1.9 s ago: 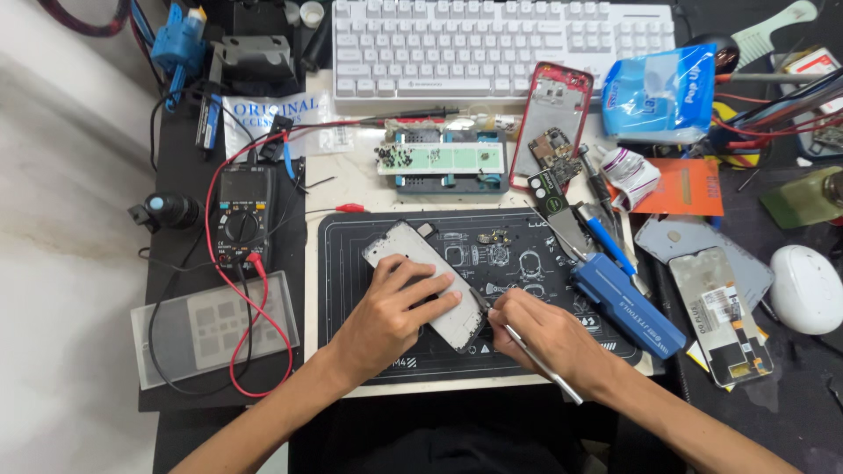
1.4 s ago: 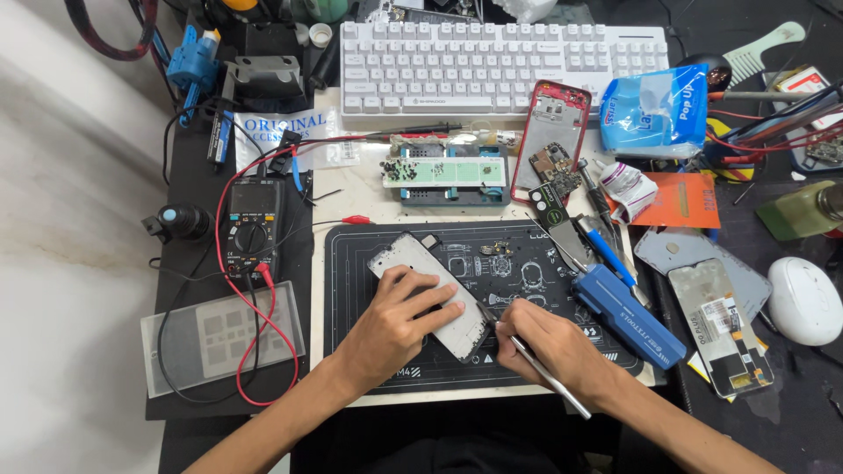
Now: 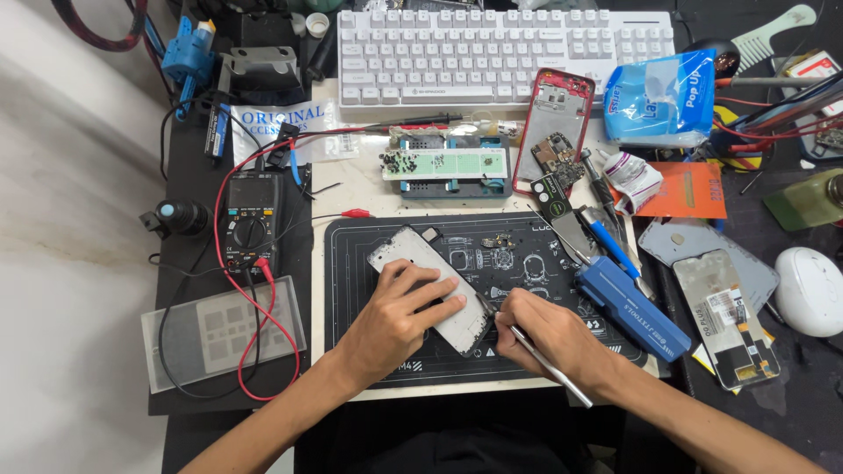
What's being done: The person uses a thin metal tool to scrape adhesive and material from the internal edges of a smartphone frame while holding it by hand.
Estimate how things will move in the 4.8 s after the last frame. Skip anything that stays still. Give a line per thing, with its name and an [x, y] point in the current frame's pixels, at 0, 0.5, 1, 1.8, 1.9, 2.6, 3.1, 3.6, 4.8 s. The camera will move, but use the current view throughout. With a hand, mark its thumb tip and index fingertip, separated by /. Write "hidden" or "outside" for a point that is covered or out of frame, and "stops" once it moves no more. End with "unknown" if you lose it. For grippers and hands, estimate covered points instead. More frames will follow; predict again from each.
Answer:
left hand: [428, 319]/[459, 300] [426, 316]/[459, 299] [425, 315]/[457, 298] [424, 314]/[457, 294] [426, 310]/[458, 292] [432, 311]/[462, 293] [416, 324]/[459, 287] stops

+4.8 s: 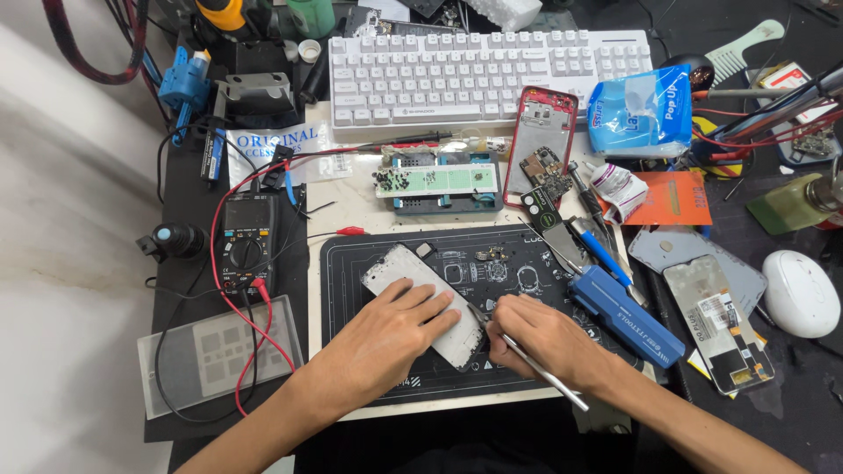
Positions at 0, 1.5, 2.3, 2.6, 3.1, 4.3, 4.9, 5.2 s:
thin metal scraper knife: [528, 359] [524, 359] [526, 357] [524, 356] [525, 358] [521, 356] [514, 351] [512, 351]
right hand: [493, 344]/[499, 335] [492, 340]/[494, 331] [494, 343]/[498, 333] [493, 340]/[495, 331] [494, 339]/[497, 332] [487, 347]/[491, 335] [481, 337]/[485, 324] [478, 338]/[483, 325]

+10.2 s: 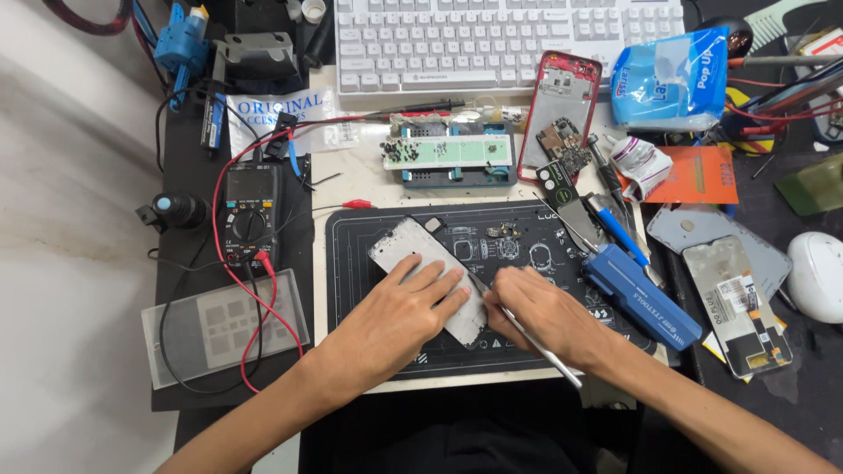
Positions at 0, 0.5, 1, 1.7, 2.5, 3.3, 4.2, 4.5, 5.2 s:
thin metal scraper knife: [526, 330] [526, 327] [556, 330] [543, 338] [545, 339] [526, 328] [543, 348] [543, 352] [533, 345]
right hand: [487, 313]/[494, 298] [487, 311]/[494, 300] [515, 313]/[515, 296] [507, 321]/[517, 306] [503, 330]/[510, 310] [490, 315]/[496, 298] [503, 338]/[513, 322] [508, 338]/[516, 322] [502, 334]/[509, 318]

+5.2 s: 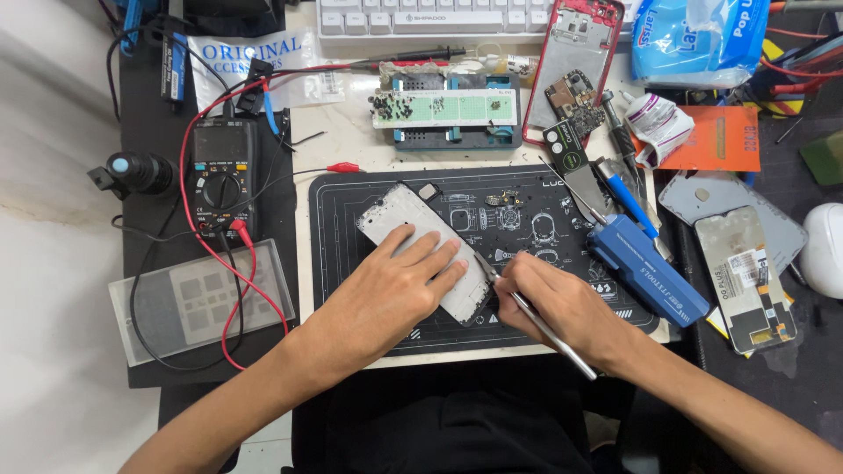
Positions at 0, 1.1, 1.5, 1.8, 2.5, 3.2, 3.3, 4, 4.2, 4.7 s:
thin metal scraper knife: [535, 317] [526, 308] [523, 308] [522, 303] [557, 328] [551, 318] [545, 324] [556, 368] [560, 371] [558, 376]
right hand: [502, 304]/[510, 288] [495, 300]/[501, 282] [492, 296]/[500, 280] [489, 288]/[494, 272] [523, 304]/[523, 291] [515, 299]/[521, 286] [504, 309]/[514, 291] [521, 338]/[526, 338] [522, 338]/[537, 336] [519, 349]/[540, 344]

